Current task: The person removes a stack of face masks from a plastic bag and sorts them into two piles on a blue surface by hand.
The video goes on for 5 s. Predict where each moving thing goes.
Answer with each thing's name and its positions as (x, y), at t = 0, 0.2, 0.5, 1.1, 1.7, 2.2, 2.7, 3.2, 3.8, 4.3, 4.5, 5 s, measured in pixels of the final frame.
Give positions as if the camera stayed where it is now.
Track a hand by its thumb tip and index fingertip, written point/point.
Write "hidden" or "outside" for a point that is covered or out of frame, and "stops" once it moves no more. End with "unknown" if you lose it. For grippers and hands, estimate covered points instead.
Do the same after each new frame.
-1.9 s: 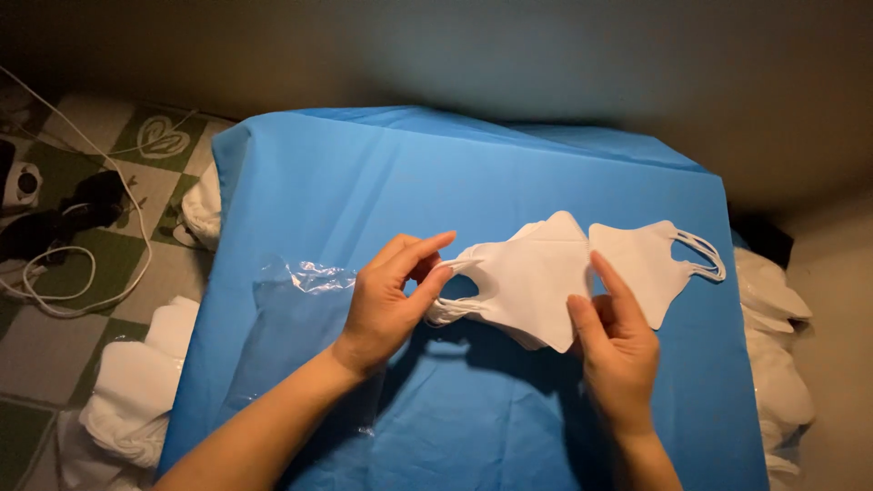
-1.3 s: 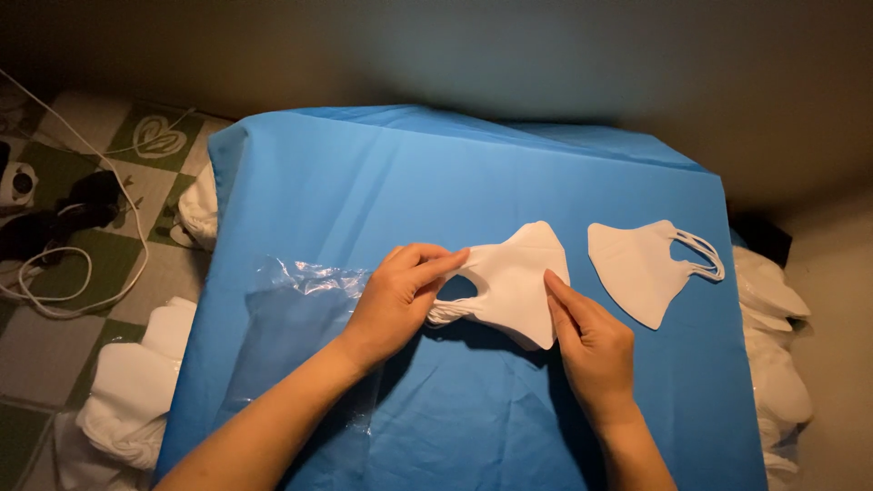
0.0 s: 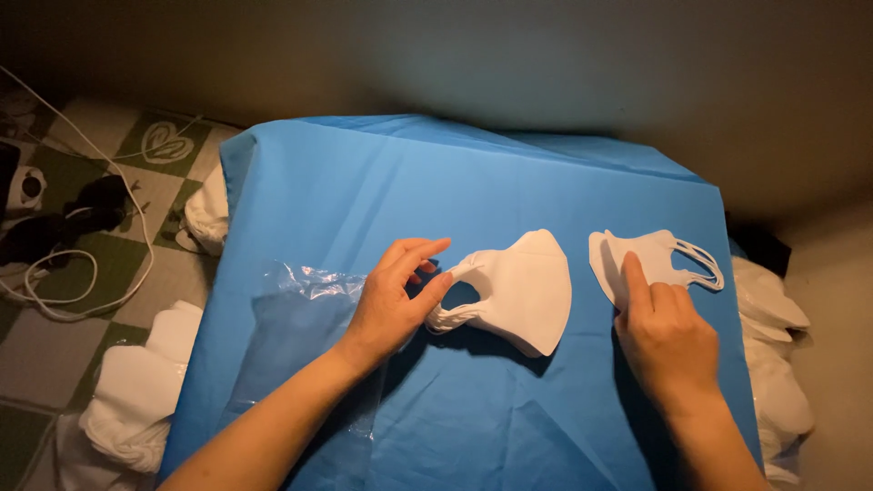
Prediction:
white face mask: (647, 265) (646, 262) (739, 239) (537, 290) (534, 289) (522, 293) (526, 292) (526, 292) hidden hidden hidden hidden
white face mask: (602, 262) (602, 262) (602, 262) (602, 262) (602, 262) (602, 262) (639, 268) (650, 252) (546, 292) (531, 284) (522, 287) (540, 283)
left hand: (446, 276)/(449, 245) (445, 275)/(449, 244) (443, 276)/(449, 236) (452, 279)/(462, 262) (460, 287)/(454, 248) (434, 288)/(467, 263) (457, 288)/(455, 246) (447, 279)/(453, 244) (455, 288)/(465, 258) (466, 291)/(457, 244) (443, 281)/(458, 252) (472, 265)/(451, 235)
right hand: (644, 308)/(626, 258) (644, 301)/(623, 278) (722, 310)/(714, 261) (576, 317)/(575, 277) (570, 316)/(571, 270) (571, 323)/(549, 278) (612, 310)/(629, 277) (649, 297)/(626, 246) (585, 324)/(567, 285) (570, 304)/(569, 256) (568, 302)/(571, 260) (540, 299)/(580, 262)

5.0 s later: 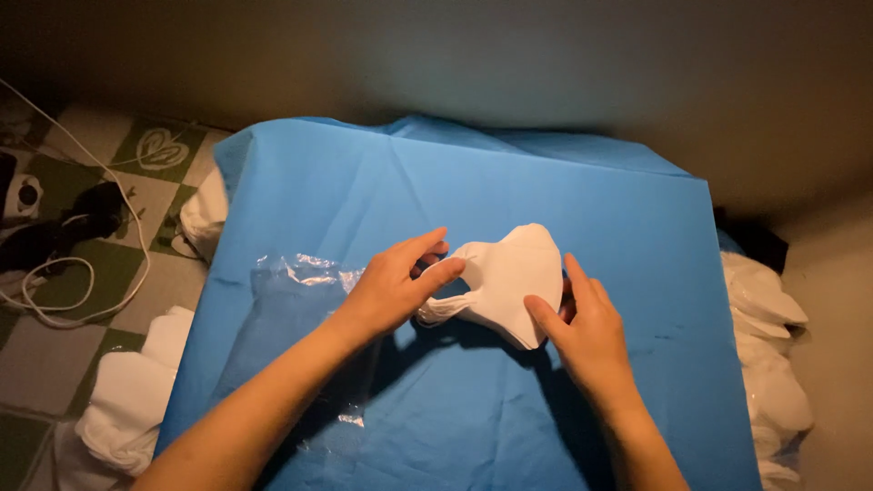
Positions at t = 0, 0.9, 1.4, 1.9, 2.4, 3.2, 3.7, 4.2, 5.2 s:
stack of white face masks: (510, 286) (502, 306) (515, 296) (521, 298) (524, 298) (519, 305) (519, 308) (518, 311) (544, 339)
left hand: (461, 266)/(442, 236) (481, 300)/(479, 268) (480, 320)/(513, 263) (485, 306)/(507, 255) (491, 310)/(505, 248) (475, 321)/(506, 260) (477, 326)/(498, 267) (490, 324)/(506, 270) (466, 365)/(489, 273)
right hand: (531, 299)/(573, 262) (524, 318)/(546, 263) (524, 327)/(554, 268) (521, 331)/(568, 265) (533, 344)/(558, 277) (515, 346)/(537, 282) (515, 350)/(547, 286) (523, 348)/(587, 278) (571, 347)/(565, 321)

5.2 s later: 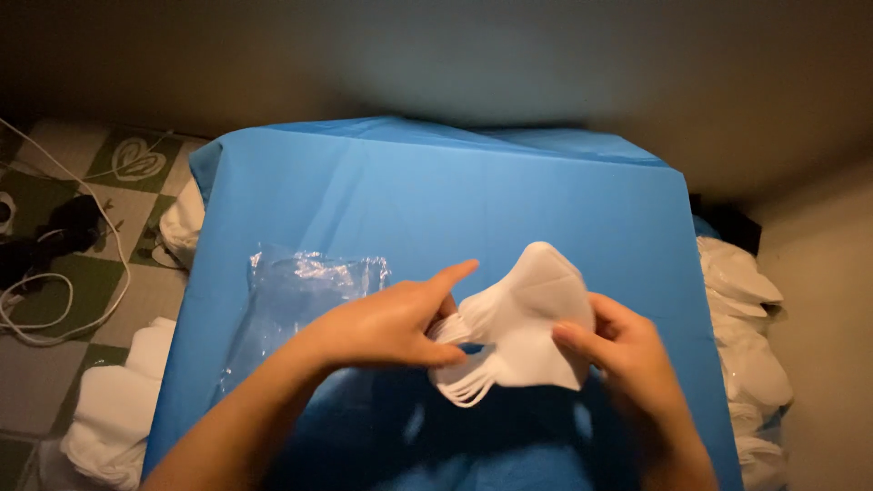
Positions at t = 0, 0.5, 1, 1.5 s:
stack of white face masks: (525, 322) (494, 416) (417, 447) (496, 426)
clear plastic bag: (306, 334) (306, 334) (320, 331) (390, 322)
left hand: (455, 354)/(473, 264) (350, 158)/(364, 134) (359, 315)/(376, 281) (438, 389)/(438, 310)
right hand: (555, 332)/(549, 308) (528, 413)/(503, 379) (435, 442)/(418, 415) (517, 416)/(505, 396)

